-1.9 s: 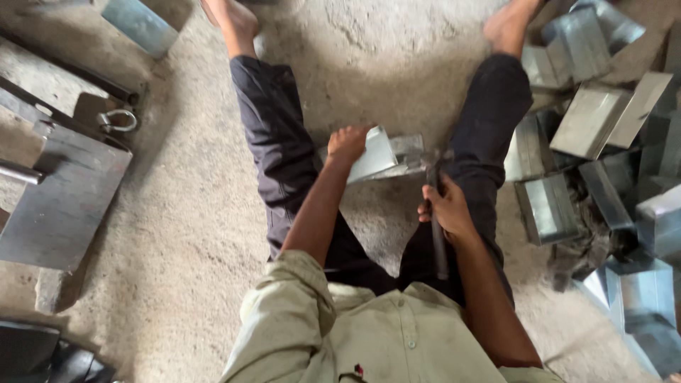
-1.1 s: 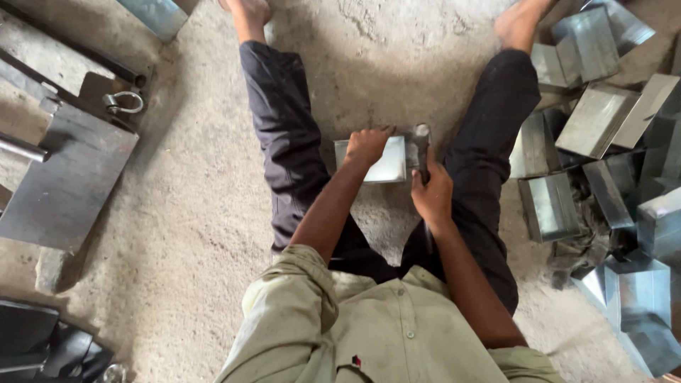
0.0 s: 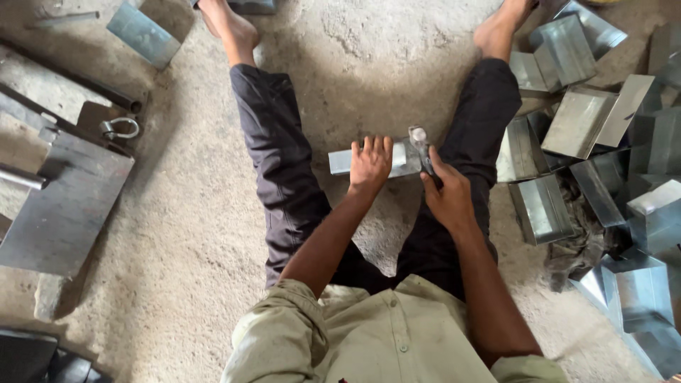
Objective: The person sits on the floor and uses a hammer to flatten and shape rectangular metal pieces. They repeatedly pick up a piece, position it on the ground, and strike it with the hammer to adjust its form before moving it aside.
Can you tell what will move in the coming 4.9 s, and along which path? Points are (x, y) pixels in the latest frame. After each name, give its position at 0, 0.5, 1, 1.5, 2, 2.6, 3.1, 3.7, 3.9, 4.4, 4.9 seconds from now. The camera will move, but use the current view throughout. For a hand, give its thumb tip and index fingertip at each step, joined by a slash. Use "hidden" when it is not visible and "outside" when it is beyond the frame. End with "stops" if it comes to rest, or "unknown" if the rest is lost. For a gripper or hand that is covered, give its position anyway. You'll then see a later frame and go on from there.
ball-peen hammer: (428, 165) (425, 171) (440, 196) (389, 172) (417, 168) (442, 168) (419, 172) (430, 178) (421, 187) (418, 187) (416, 186)
bluish sheet-metal tray: (367, 159) (371, 166) (375, 159) (406, 152) (379, 159) (370, 157) (368, 159) (364, 153) (358, 144) (363, 151) (366, 146)
left hand: (385, 150)/(384, 144) (389, 155)/(388, 150) (381, 157)/(379, 140) (387, 168)/(382, 148) (388, 165)/(387, 146) (384, 152)/(385, 144) (384, 152)/(384, 142) (381, 138)/(379, 122) (396, 175)/(383, 154) (384, 181)/(380, 165) (381, 176)/(380, 163)
right hand: (422, 173)/(432, 145) (421, 178)/(432, 154) (429, 194)/(451, 161) (386, 187)/(389, 164) (409, 185)/(419, 160) (432, 176)/(445, 160) (415, 184)/(421, 168) (423, 179)/(432, 162) (412, 185)/(422, 166) (414, 196)/(415, 175) (412, 196)/(412, 172)

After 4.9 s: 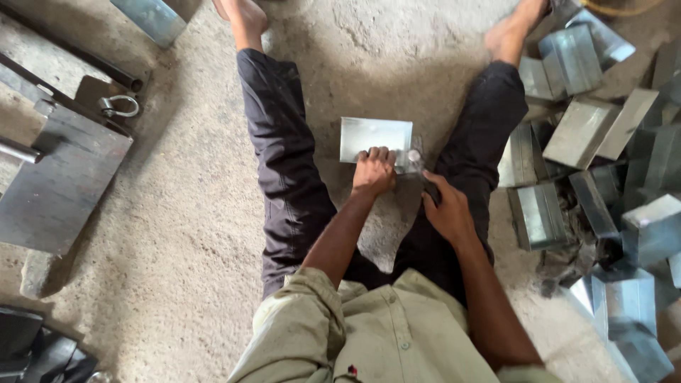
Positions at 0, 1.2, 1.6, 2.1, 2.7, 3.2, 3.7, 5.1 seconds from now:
ball-peen hammer: (427, 183) (441, 193) (468, 214) (446, 223) (476, 203) (441, 198) (443, 204) (510, 163)
bluish sheet-metal tray: (376, 140) (374, 157) (413, 151) (422, 146) (380, 160) (378, 159) (377, 153) (370, 150)
left hand: (388, 171)/(388, 158) (400, 137)/(389, 143) (386, 143)/(391, 150) (395, 137)/(392, 142) (411, 143)/(395, 155) (408, 142)/(393, 145) (391, 163)/(395, 148) (387, 146)/(387, 138)
right hand: (422, 193)/(425, 169) (435, 206)/(448, 180) (454, 234)/(479, 219) (440, 241)/(451, 214) (458, 225)/(485, 207) (433, 204)/(448, 181) (433, 205)/(445, 183) (474, 189)/(510, 171)

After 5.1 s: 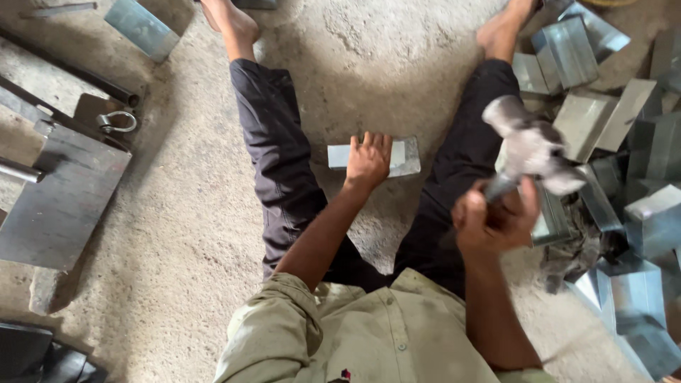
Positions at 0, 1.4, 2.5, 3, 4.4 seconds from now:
ball-peen hammer: (511, 170) (392, 167) (479, 169) (410, 194) (444, 172)
bluish sheet-metal tray: (366, 155) (406, 150) (367, 166) (353, 149) (363, 138)
left hand: (384, 151)/(383, 143) (384, 163)/(382, 145) (357, 145)/(359, 130) (372, 142)/(368, 113) (375, 141)/(379, 110)
right hand: (475, 197)/(511, 179) (389, 185)/(394, 156) (464, 193)/(493, 164) (401, 201)/(416, 172) (429, 204)/(449, 179)

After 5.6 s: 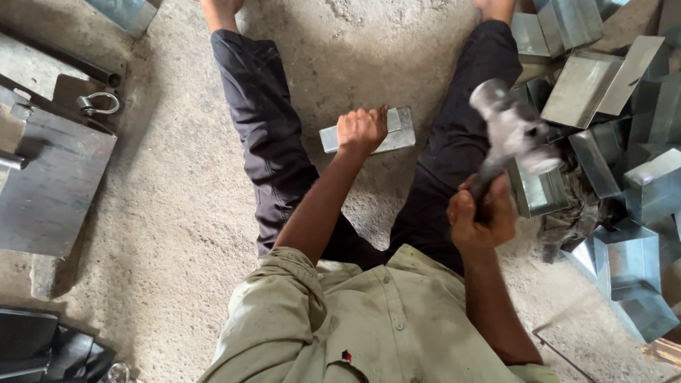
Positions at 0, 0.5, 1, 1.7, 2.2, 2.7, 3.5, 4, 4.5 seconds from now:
ball-peen hammer: (497, 160) (469, 144) (457, 153) (461, 187) (411, 151) (414, 148) (426, 159) (419, 156) (406, 139)
bluish sheet-metal tray: (361, 130) (360, 128) (359, 135) (404, 111) (407, 109) (405, 112) (362, 129) (322, 54) outside
left hand: (385, 107)/(373, 124) (383, 108)/(373, 124) (384, 110)/(373, 127) (366, 113)/(370, 121) (370, 117)/(368, 110) (369, 106)/(374, 115) (359, 121)/(354, 97) (315, 62)/(301, 53) (356, 132)/(359, 132)
right hand: (466, 193)/(496, 171) (446, 183)/(464, 160) (440, 183)/(453, 166) (444, 231)/(466, 210) (409, 185)/(417, 165) (413, 175)/(421, 154) (421, 170)/(433, 152) (413, 166)/(422, 151) (396, 160)/(413, 137)

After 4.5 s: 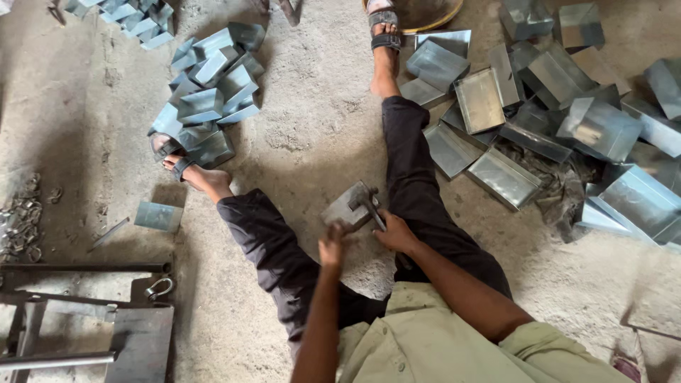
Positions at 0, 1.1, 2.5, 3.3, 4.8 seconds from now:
ball-peen hammer: (375, 213) (372, 211) (379, 252) (376, 233) hidden
flat steel anvil block: (349, 207) (349, 207) (344, 234) (347, 223) hidden
left hand: (334, 226)/(340, 225) (311, 182)/(314, 176) (341, 236)/(341, 235) (326, 244)/(316, 239) (343, 292)/(335, 294)
right hand: (375, 231)/(380, 209) (385, 216)/(384, 207) (368, 256)/(367, 233) (364, 228)/(375, 210) unknown

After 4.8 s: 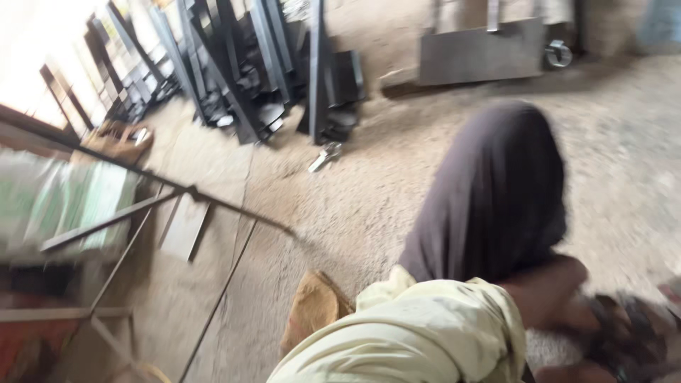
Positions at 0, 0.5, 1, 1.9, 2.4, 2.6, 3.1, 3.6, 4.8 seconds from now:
ball-peen hammer: hidden hidden hidden (632, 379) outside outside outside outside outside
grey sheet-metal tray: hidden hidden outside (633, 313) (630, 330) (631, 329) (619, 330) (670, 326) (679, 330)
left hand: (564, 291)/(557, 277) (672, 312)/(666, 313) (628, 305)/(624, 301) (646, 290)/(678, 287) (648, 315)/outside (670, 319)/outside (661, 323)/outside outside outside

